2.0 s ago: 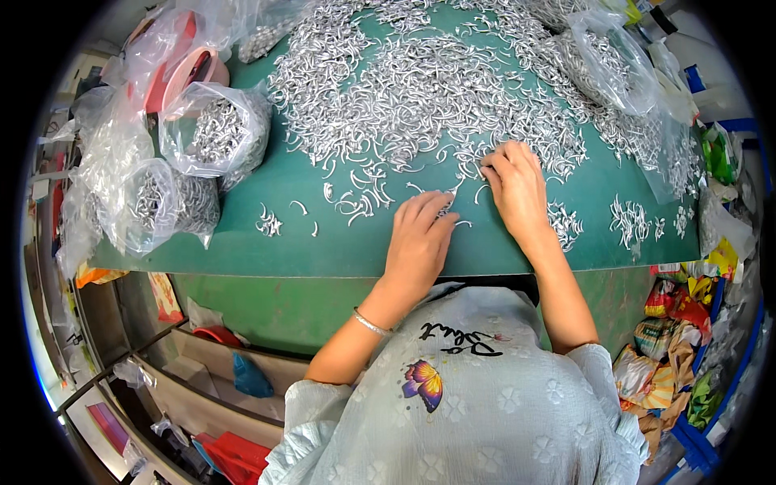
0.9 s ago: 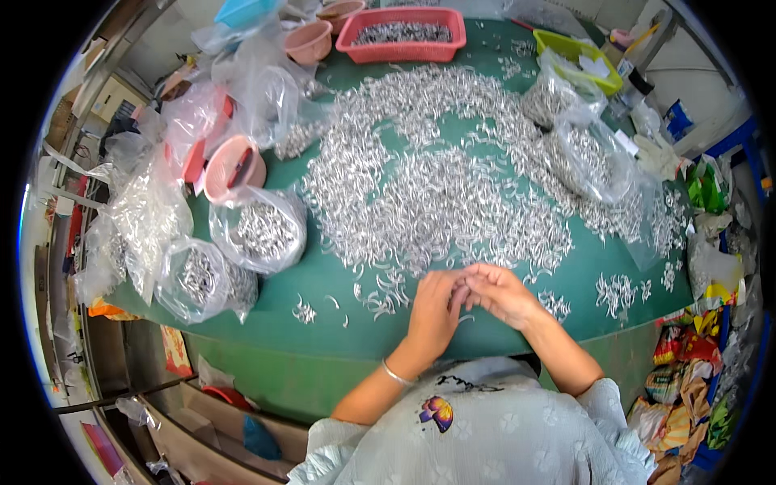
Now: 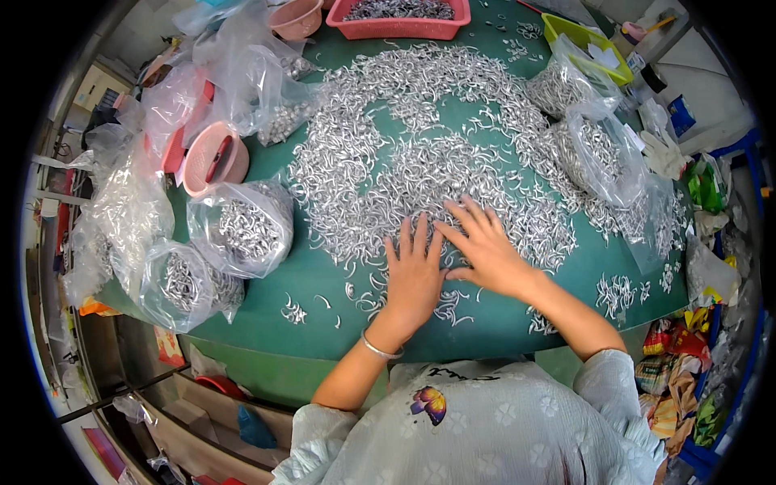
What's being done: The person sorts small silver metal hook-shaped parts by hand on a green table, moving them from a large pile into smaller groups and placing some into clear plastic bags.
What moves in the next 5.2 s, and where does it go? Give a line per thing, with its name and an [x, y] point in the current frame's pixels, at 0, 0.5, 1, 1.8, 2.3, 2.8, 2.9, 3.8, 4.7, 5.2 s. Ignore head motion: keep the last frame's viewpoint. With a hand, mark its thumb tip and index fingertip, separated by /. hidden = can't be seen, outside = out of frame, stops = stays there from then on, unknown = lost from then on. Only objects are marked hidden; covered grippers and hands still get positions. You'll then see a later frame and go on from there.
small silver metal piece: hidden hidden hidden [356, 322] [328, 317] [404, 336] [430, 331] hidden hidden hidden
left hand: [440, 268]/[439, 228] [428, 313]/[427, 291] [429, 334]/[425, 312] [358, 325]/[353, 318] [332, 320]/[324, 313] [395, 337]/[399, 329] [426, 333]/[435, 327] [417, 321]/[423, 310] [416, 322]/[415, 309] [427, 302]/[431, 286]
right hand: [450, 262]/[441, 221] [498, 236]/[498, 225] [474, 292]/[478, 286] [424, 315]/[420, 301] [397, 320]/[386, 307] [409, 341]/[406, 334] [435, 337]/[432, 326] [464, 295]/[462, 284] [460, 300]/[460, 294] [475, 279]/[477, 267]

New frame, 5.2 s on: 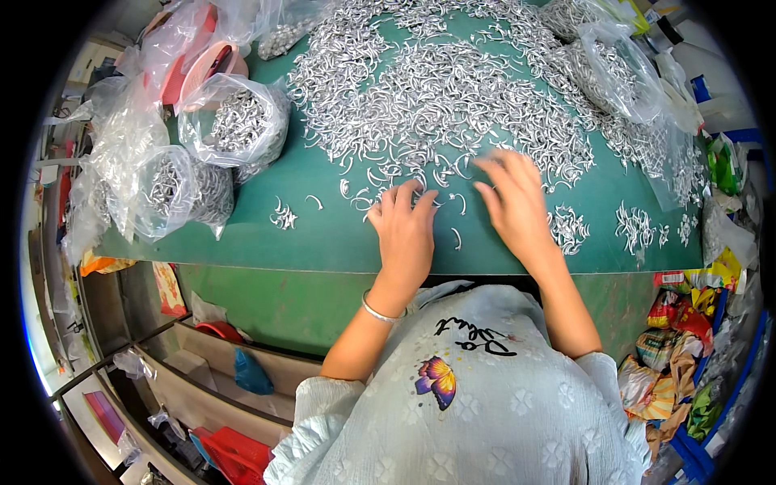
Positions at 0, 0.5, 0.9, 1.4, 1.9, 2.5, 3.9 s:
left hand: [431, 212]/[436, 192] [435, 214]/[438, 202] [432, 215]/[432, 206] [473, 251]/[477, 244] [435, 220]/[435, 212] [455, 228]/[470, 230] [432, 222]/[445, 211]
right hand: [485, 185]/[488, 171] [455, 175]/[454, 167] [534, 210]/[537, 201] [535, 224]/[539, 216] [534, 189]/[538, 181] [478, 205]/[481, 196] [472, 187]/[470, 180]

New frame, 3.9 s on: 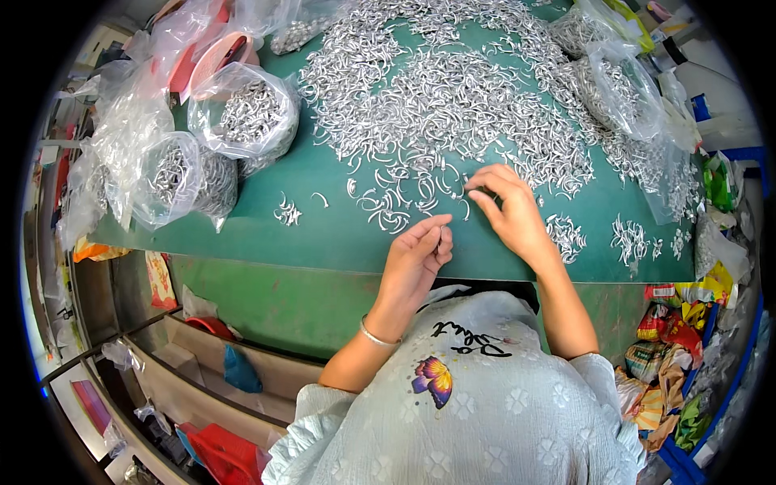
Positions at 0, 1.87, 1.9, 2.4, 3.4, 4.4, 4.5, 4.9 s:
left hand: [436, 226]/[449, 215] [374, 231]/[380, 213] [353, 229]/[356, 211] [296, 209]/[291, 192] [325, 222]/[333, 205] [365, 203]/[359, 185] [370, 201]/[365, 182] [343, 213]/[356, 199]
right hand: [477, 193]/[475, 186] [414, 222]/[401, 197] [419, 223]/[406, 200] [392, 200]/[381, 186] [370, 210]/[365, 199] [385, 185]/[381, 177] [388, 185]/[383, 176] [381, 206]/[372, 195]

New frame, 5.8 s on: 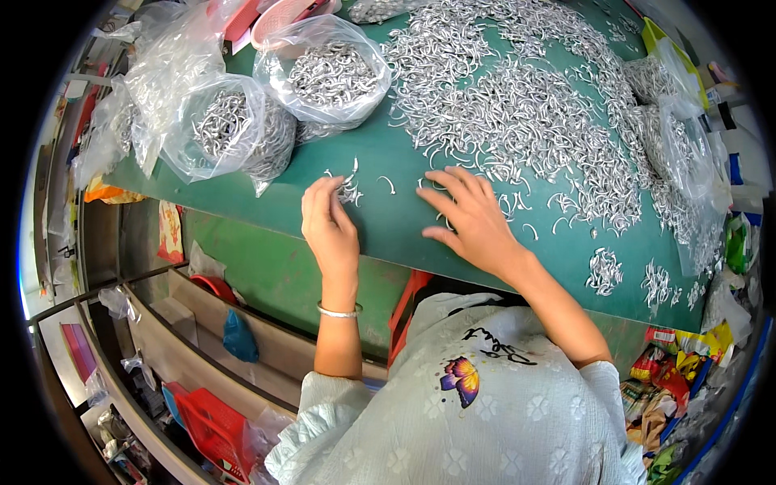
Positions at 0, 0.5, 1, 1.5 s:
bunch of silver metal hooks: [451, 216] [543, 212] hidden hidden
left hand: [333, 193]/[340, 179] [429, 214]/[434, 189] [475, 220]/[475, 196] [452, 210]/[456, 199]
right hand: [433, 223]/[429, 193] [560, 221]/[553, 211] [507, 214]/[512, 206] [473, 205]/[479, 200]

